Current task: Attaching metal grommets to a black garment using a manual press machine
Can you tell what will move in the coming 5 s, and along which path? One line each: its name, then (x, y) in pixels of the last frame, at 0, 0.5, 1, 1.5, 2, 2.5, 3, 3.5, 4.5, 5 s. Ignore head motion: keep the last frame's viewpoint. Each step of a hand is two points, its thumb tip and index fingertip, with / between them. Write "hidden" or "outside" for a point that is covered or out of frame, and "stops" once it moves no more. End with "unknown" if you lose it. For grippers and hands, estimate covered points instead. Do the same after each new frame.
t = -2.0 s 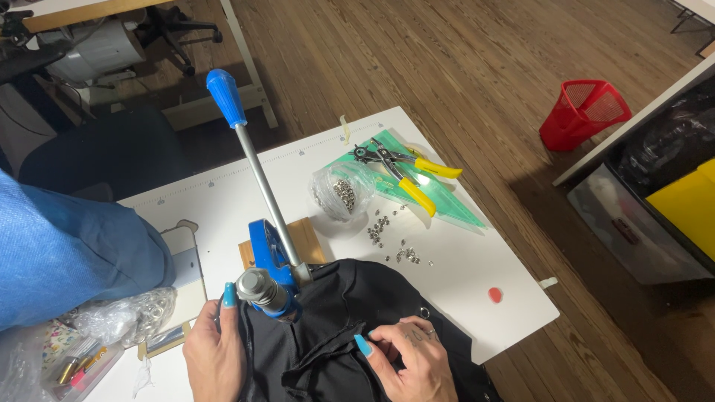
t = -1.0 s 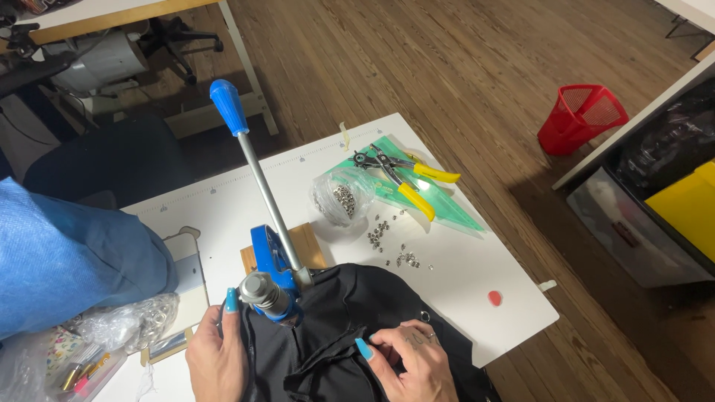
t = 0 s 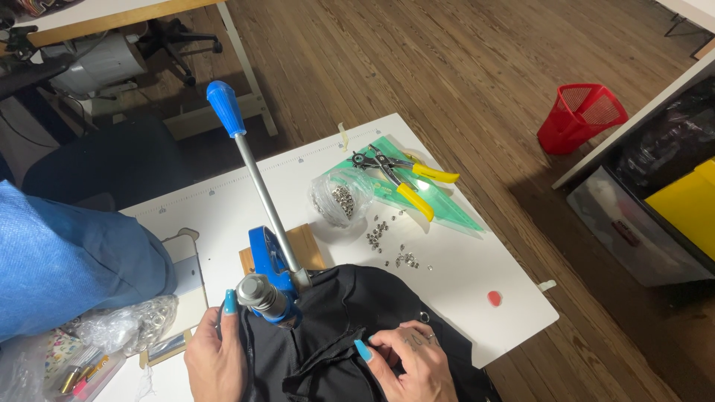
black garment with grommets: (347, 339) (344, 357) outside outside outside outside outside outside outside outside
small cylindrical metal press die: hidden hidden hidden hidden hidden hidden hidden outside (299, 329) (302, 318)
left hand: (228, 299)/(239, 328) (229, 308)/(237, 329) (267, 341)/(247, 340) (212, 315)/(231, 312) (215, 316)/(230, 301) (234, 357)/(238, 348) outside outside outside outside
right hand: (366, 348)/(374, 349) (364, 347)/(372, 344) (338, 344)/(343, 310) (327, 337)/(338, 329) (330, 330)/(341, 323) (352, 379)/(355, 377) outside/(351, 371) outside (286, 347)/(292, 332) (285, 352)/(288, 325)

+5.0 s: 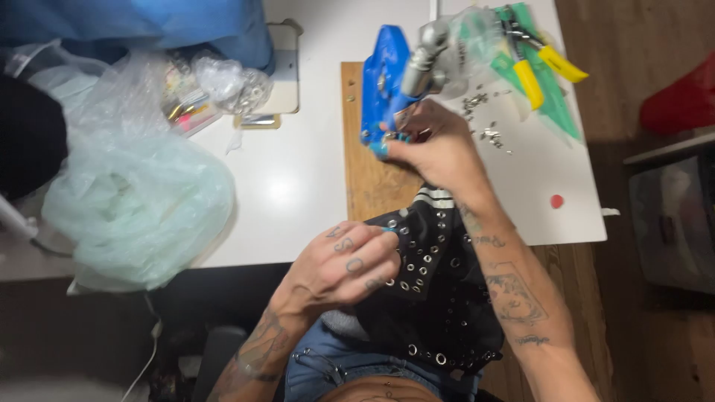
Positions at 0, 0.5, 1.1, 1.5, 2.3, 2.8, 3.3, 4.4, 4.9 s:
black garment with grommets: (430, 285) (447, 320) (423, 261) (413, 259) (404, 266) (398, 269) (408, 270) stops
left hand: (395, 271)/(398, 258) (394, 288)/(396, 279) (366, 194)/(368, 206) (359, 194)/(355, 216) (352, 197)/(346, 223) (356, 198)/(347, 224) (360, 198)/(346, 230) (362, 198)/(338, 229) (362, 198)/(339, 229)
right hand: (381, 147)/(391, 126) (540, 281)/(509, 279) (493, 147)/(520, 147) (494, 150)/(501, 145) (381, 134)/(385, 134) (425, 195)/(426, 170) (428, 200)/(428, 180) stops

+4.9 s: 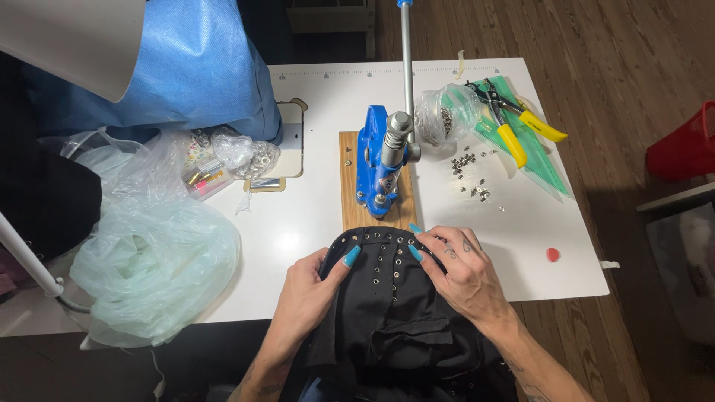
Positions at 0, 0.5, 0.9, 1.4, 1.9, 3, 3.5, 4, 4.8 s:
black garment with grommets: (400, 320) (400, 321) (400, 321) (401, 320) (391, 311) (394, 329) (407, 307) (422, 297) (405, 270)
left hand: (353, 252)/(332, 281) (354, 252)/(337, 282) (354, 253)/(337, 281) (354, 252)/(335, 283) (352, 253)/(339, 278) (354, 255)/(343, 275) (357, 246)/(341, 273) (359, 248)/(352, 271) (351, 199)/(355, 218)
right hand: (419, 252)/(418, 234) (420, 253)/(419, 235) (421, 253)/(418, 234) (420, 253)/(419, 234) (421, 251)/(419, 235) (417, 247)/(416, 236) (585, 229)/(585, 212) (713, 252)/(714, 258) (421, 187)/(420, 206)

